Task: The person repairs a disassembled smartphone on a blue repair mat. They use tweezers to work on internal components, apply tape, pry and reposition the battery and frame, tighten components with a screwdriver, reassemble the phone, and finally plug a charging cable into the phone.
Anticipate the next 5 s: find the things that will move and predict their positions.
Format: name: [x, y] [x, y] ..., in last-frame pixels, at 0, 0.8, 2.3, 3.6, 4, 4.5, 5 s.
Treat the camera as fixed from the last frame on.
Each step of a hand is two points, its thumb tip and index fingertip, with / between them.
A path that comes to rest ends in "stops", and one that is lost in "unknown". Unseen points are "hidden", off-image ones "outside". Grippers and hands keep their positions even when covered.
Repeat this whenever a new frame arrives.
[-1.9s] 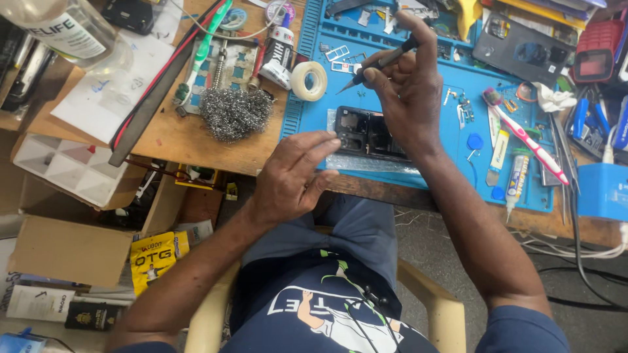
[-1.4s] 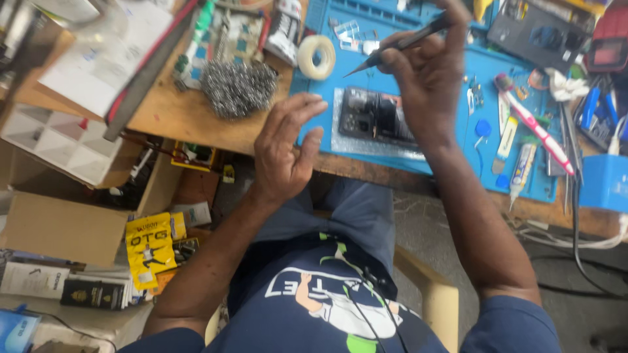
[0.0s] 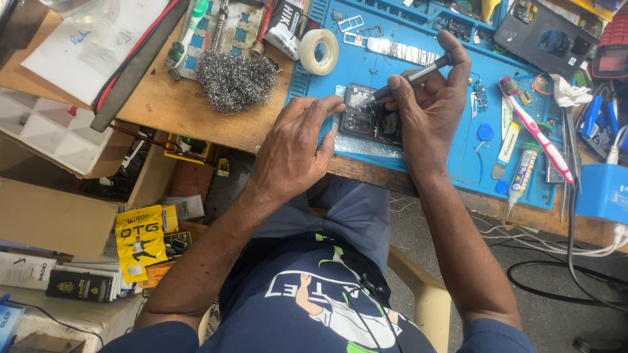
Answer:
black smartphone: [383, 118] [383, 118] [389, 109] [394, 118] stops
precision screwdriver: [404, 81] [394, 88] [380, 86] [416, 29] [443, 104] [434, 120] [432, 123]
left hand: [332, 134]/[339, 99] [339, 144]/[347, 115] [367, 200]/[370, 139] [342, 115]/[339, 92] [353, 147]/[359, 125] stops
right hand: [390, 78]/[440, 41] [371, 93]/[415, 54] [356, 98]/[373, 47] [406, 31]/outside [440, 105]/[504, 69] [425, 123]/[480, 86] [425, 125]/[481, 91]

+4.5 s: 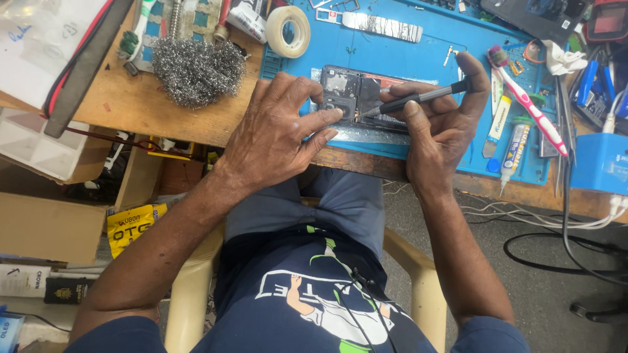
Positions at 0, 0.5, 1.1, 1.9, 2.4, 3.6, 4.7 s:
precision screwdriver: [416, 99] [414, 102] [409, 108] [387, 100] [380, 107] [402, 10] [400, 42]
left hand: [335, 138]/[337, 114] [334, 137]/[337, 113] [331, 136]/[337, 115] [321, 125]/[329, 68] [319, 127]/[324, 59] [312, 109]/[323, 47] [312, 111]/[324, 70]
right hand: [407, 103]/[463, 58] [406, 105]/[463, 64] [391, 113]/[434, 80] [365, 111]/[386, 69] [370, 113]/[384, 66] [390, 14]/outside [385, 45]/outside

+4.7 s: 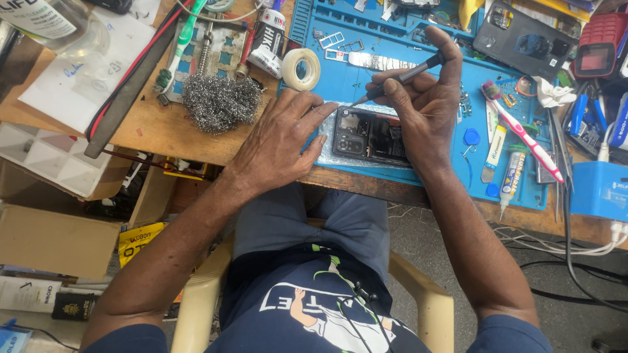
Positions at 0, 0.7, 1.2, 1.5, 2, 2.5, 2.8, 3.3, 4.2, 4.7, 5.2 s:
black smartphone: [378, 136] [378, 136] [378, 136] [378, 136] [378, 136] [378, 136] [378, 136] [382, 141] [399, 146] [381, 145] [381, 145]
precision screwdriver: [399, 79] [398, 81] [399, 80] [395, 83] [397, 84] [374, 93] [365, 85] [370, 84] [362, 98] [423, 110] [410, 115]
left hand: [320, 139]/[331, 103] [336, 114]/[330, 110] [325, 114]/[331, 101] [316, 122]/[343, 109] [321, 124]/[333, 106] [331, 117]/[325, 112] [324, 116]/[321, 109] [334, 146]/[332, 136] [331, 150]/[331, 141] [337, 120]/[326, 110] [331, 114]/[326, 107]
right hand: [386, 82]/[432, 38] [389, 81]/[435, 37] [385, 82]/[430, 40] [383, 84]/[428, 41] [386, 85]/[434, 38] [360, 101]/[379, 60] [346, 95]/[355, 44] [342, 99]/[355, 54] [349, 105]/[367, 64] [410, 108]/[483, 74] [389, 116]/[461, 80]

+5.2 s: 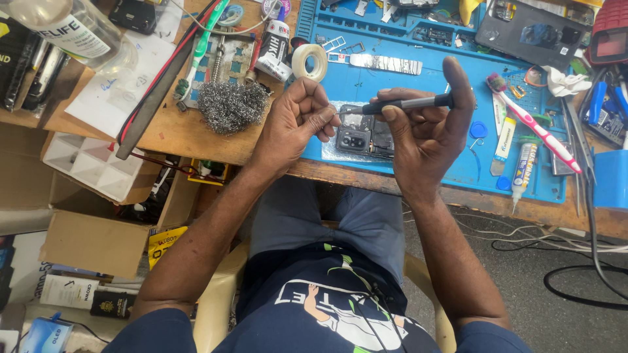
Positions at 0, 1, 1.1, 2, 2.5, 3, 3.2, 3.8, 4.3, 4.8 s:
precision screwdriver: [402, 105] [398, 111] [401, 111] [488, 133] [491, 128] [487, 108] [481, 108] [480, 115] [457, 112] [451, 106]
left hand: [332, 111]/[327, 104] [331, 109]/[328, 104] [335, 109]/[330, 102] [375, 164]/[400, 129] [390, 167]/[415, 130] [390, 164]/[413, 131] [387, 165]/[412, 134] [388, 166]/[413, 135] [386, 168]/[412, 135] [384, 166]/[408, 133]
right hand: [384, 107]/[448, 67] [380, 113]/[440, 78] [382, 111]/[448, 74] [474, 131]/[547, 116] [476, 122]/[552, 108] [469, 99]/[539, 78] [466, 100]/[534, 78] [458, 111]/[527, 90] [447, 115]/[474, 87] [435, 111]/[463, 70]

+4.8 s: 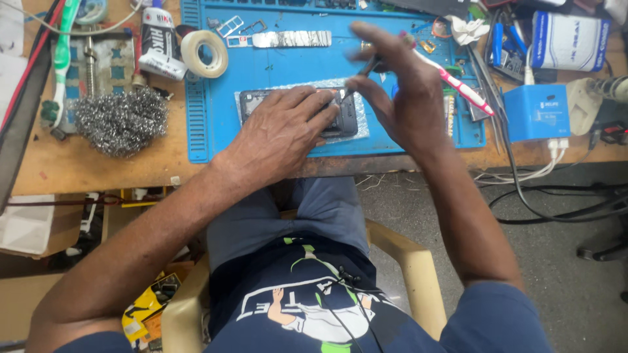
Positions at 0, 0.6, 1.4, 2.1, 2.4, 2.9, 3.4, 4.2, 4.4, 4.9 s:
black smartphone: [304, 113] [301, 113] [305, 112] [307, 117] [308, 94] [322, 60] [348, 152] [399, 194] [408, 206] [444, 248]
precision screwdriver: [365, 72] [372, 70] [365, 66] [401, 89] [398, 97] [394, 112] [389, 125] stops
white charging cable: [518, 178] [518, 178] [518, 178] [518, 178] [518, 178] [488, 184] [468, 189] [456, 211] [444, 218] [505, 193]
left hand: [318, 147]/[332, 108] [327, 152]/[333, 105] [335, 153]/[345, 101] [277, 147]/[277, 92] [261, 111]/[258, 74] [329, 129]/[329, 103] [336, 173]/[335, 156] [384, 221]/[390, 205] [393, 228]/[400, 216] [424, 263]/[433, 247]
right hand: [350, 80]/[364, 32] [353, 75]/[374, 22] [353, 79]/[363, 31] [385, 104]/[395, 64] [355, 102]/[348, 86] [364, 145]/[361, 129] [467, 204]/[467, 198] [428, 218]/[425, 218] [412, 237]/[411, 231] [517, 186]/[524, 173]

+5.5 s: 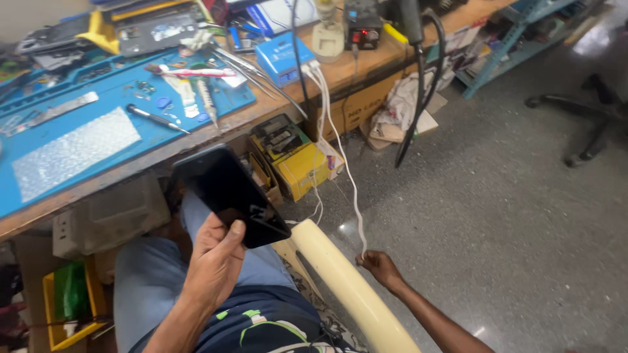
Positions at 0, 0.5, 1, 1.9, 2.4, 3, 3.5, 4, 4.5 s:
black smartphone: [232, 196] [366, 202] [304, 183] [281, 167] [234, 167] [155, 183] [155, 186] [157, 178] [203, 176]
white charging cable: [351, 186] [376, 141] [419, 217] [347, 109] [435, 217] [296, 188] [261, 178] [283, 182] [271, 177]
left hand: [241, 224]/[247, 208] [360, 215]/[371, 212] [302, 203]/[314, 190] [285, 193]/[293, 179] [241, 185]/[246, 172] [151, 197]/[163, 188] [156, 201]/[166, 190] [177, 197]/[172, 179] [196, 196]/[206, 181]
right hand: [345, 249]/[350, 260] [366, 254]/[371, 261] [475, 220]/[470, 211] [371, 100]/[369, 72] [625, 244]/[615, 246] [252, 208]/[246, 204] [214, 213]/[217, 209] [235, 208]/[233, 209] [239, 198]/[233, 185]

